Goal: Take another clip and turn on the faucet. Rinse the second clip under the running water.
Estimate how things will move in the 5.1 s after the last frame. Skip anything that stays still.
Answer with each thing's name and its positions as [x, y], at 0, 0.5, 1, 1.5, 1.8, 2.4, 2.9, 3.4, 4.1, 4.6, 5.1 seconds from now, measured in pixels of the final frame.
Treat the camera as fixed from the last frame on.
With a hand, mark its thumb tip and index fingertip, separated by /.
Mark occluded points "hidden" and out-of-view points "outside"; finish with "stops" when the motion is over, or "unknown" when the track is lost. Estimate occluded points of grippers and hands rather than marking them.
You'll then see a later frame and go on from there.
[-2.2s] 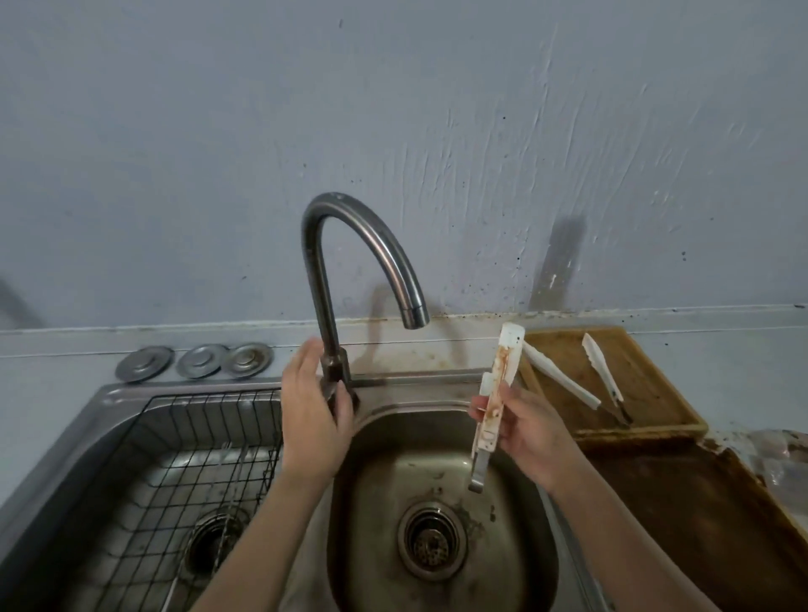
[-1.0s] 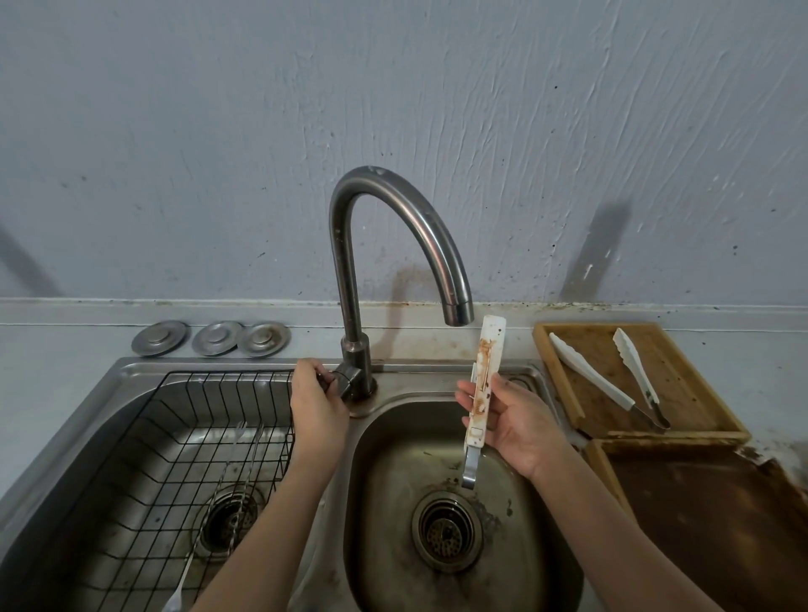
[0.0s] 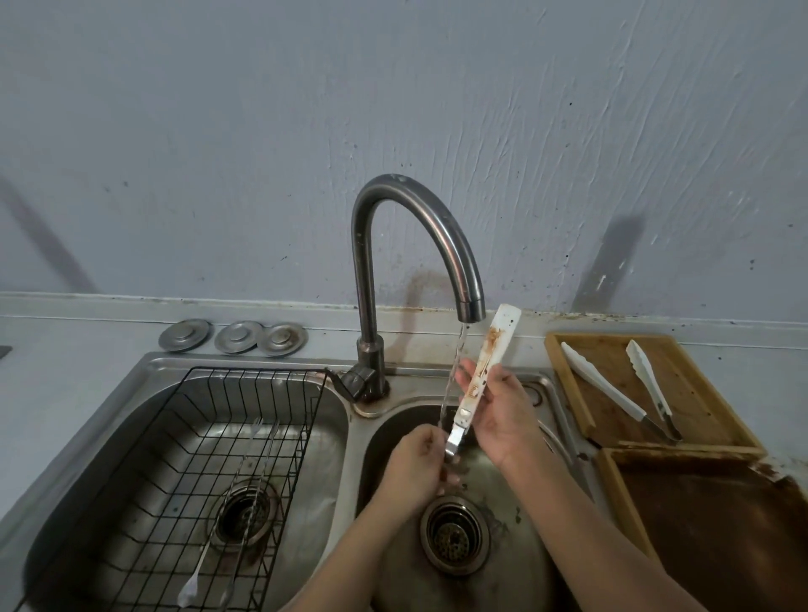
white plastic tongs: [481, 377] [465, 386] [471, 394] [473, 393] [470, 396] [451, 420] [433, 431] [459, 439] [478, 457] [482, 449] [502, 445]
left hand: [444, 433]/[454, 447] [422, 414]/[433, 437] [423, 430]/[441, 450] [429, 439]/[443, 459] [442, 450]/[453, 469] [481, 462]/[481, 447] [440, 436]/[452, 438] [432, 432]/[448, 443] [408, 441]/[427, 456] [431, 431]/[442, 442] [438, 422]/[448, 431]
right hand: [485, 366]/[476, 355] [422, 416]/[439, 389] [444, 406]/[429, 406] [451, 403]/[437, 405] [444, 419]/[439, 408] [462, 422]/[462, 443] [441, 418]/[451, 449] [471, 428]/[488, 462] [503, 451]/[532, 484] [509, 446]/[529, 484] [519, 464]/[517, 469]

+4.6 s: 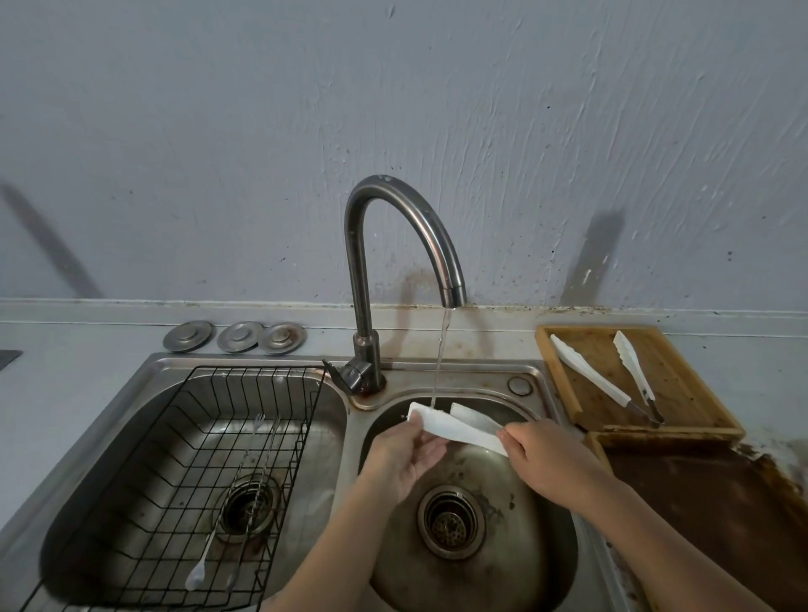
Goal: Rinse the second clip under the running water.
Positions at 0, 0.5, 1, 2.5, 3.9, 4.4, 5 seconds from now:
white plastic tongs: [472, 433] [491, 428] [491, 416] [477, 423] [492, 383] [413, 387] [443, 412]
left hand: [424, 418]/[435, 428] [431, 410]/[440, 418] [422, 398]/[430, 383] [410, 392]/[425, 384] [424, 404]/[439, 398] [416, 411]/[440, 392] [466, 431]/[466, 426]
right hand: [497, 428]/[515, 462] [505, 444]/[505, 450] [501, 450]/[516, 398] [519, 417]/[502, 387] [493, 421]/[484, 402] [431, 398]/[430, 425] [462, 418]/[473, 451]

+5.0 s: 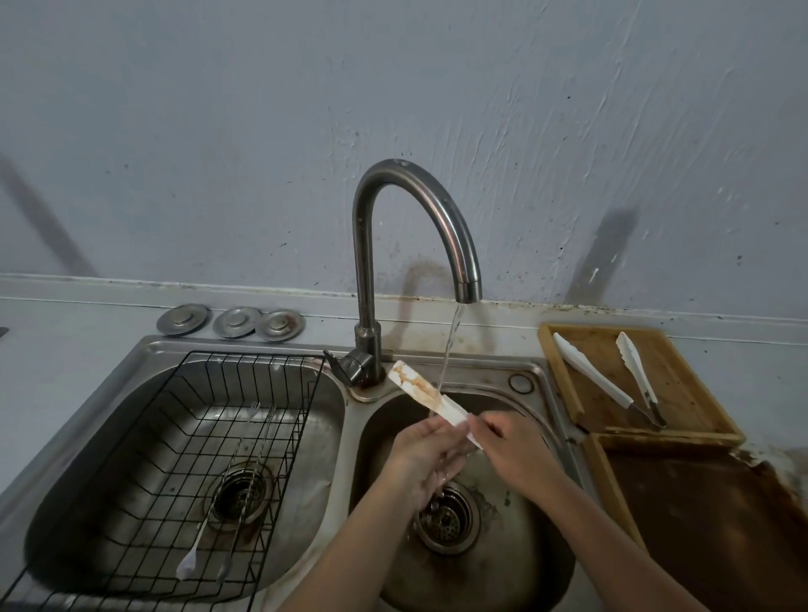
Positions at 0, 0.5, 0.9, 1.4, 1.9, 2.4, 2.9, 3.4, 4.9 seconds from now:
white plastic tongs: [446, 408] [466, 426] [480, 425] [486, 429] [487, 424] [474, 417] [484, 435] [480, 456] [464, 422]
left hand: [468, 428]/[468, 422] [447, 411]/[461, 423] [460, 420]/[458, 431] [476, 441]/[465, 441] [462, 419]/[459, 428] [459, 403]/[460, 408] [419, 392]/[440, 398] [416, 398]/[422, 420] [448, 395]/[452, 387]
right hand: [465, 415]/[476, 449] [488, 434]/[497, 467] [485, 442]/[498, 469] [486, 450]/[493, 454] [492, 444]/[497, 460] [496, 438]/[492, 446] [523, 426]/[524, 442] [506, 421]/[512, 456] [489, 414]/[479, 462]

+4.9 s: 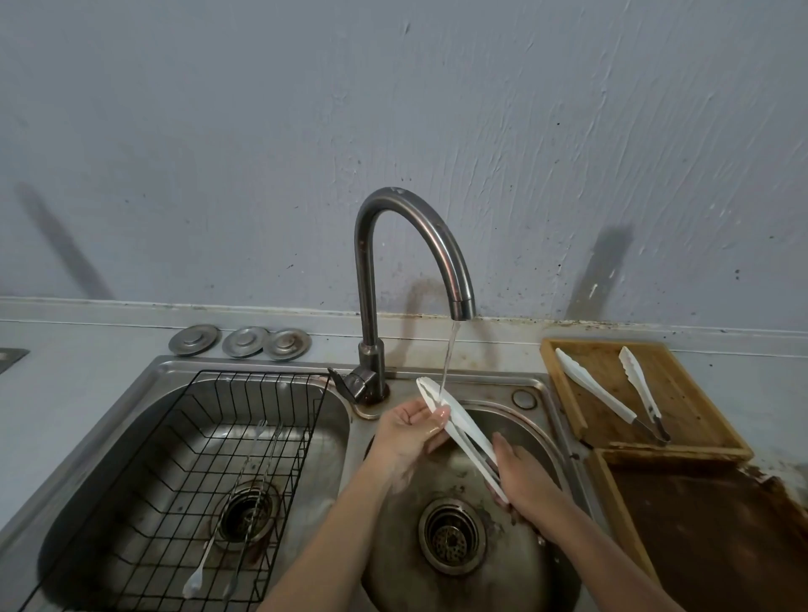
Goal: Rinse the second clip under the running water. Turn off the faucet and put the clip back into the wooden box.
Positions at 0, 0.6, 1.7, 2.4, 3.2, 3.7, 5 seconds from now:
white plastic tongs: [466, 438] [458, 447] [433, 427] [442, 418] [500, 537] [470, 535] [649, 383]
metal faucet lever: [342, 384] [342, 384] [342, 384] [341, 383] [350, 364] [350, 364] [356, 373]
left hand: [449, 411]/[454, 403] [431, 379]/[438, 391] [401, 454]/[414, 450] [355, 388]/[335, 378] [356, 391]/[340, 369] [356, 391]/[340, 371] [580, 415]/[591, 392]
right hand: [490, 430]/[482, 478] [478, 434]/[474, 491] [438, 409]/[445, 406] [462, 413]/[445, 451] [504, 507]/[505, 513] [473, 504]/[476, 504] [653, 398]/[684, 383]

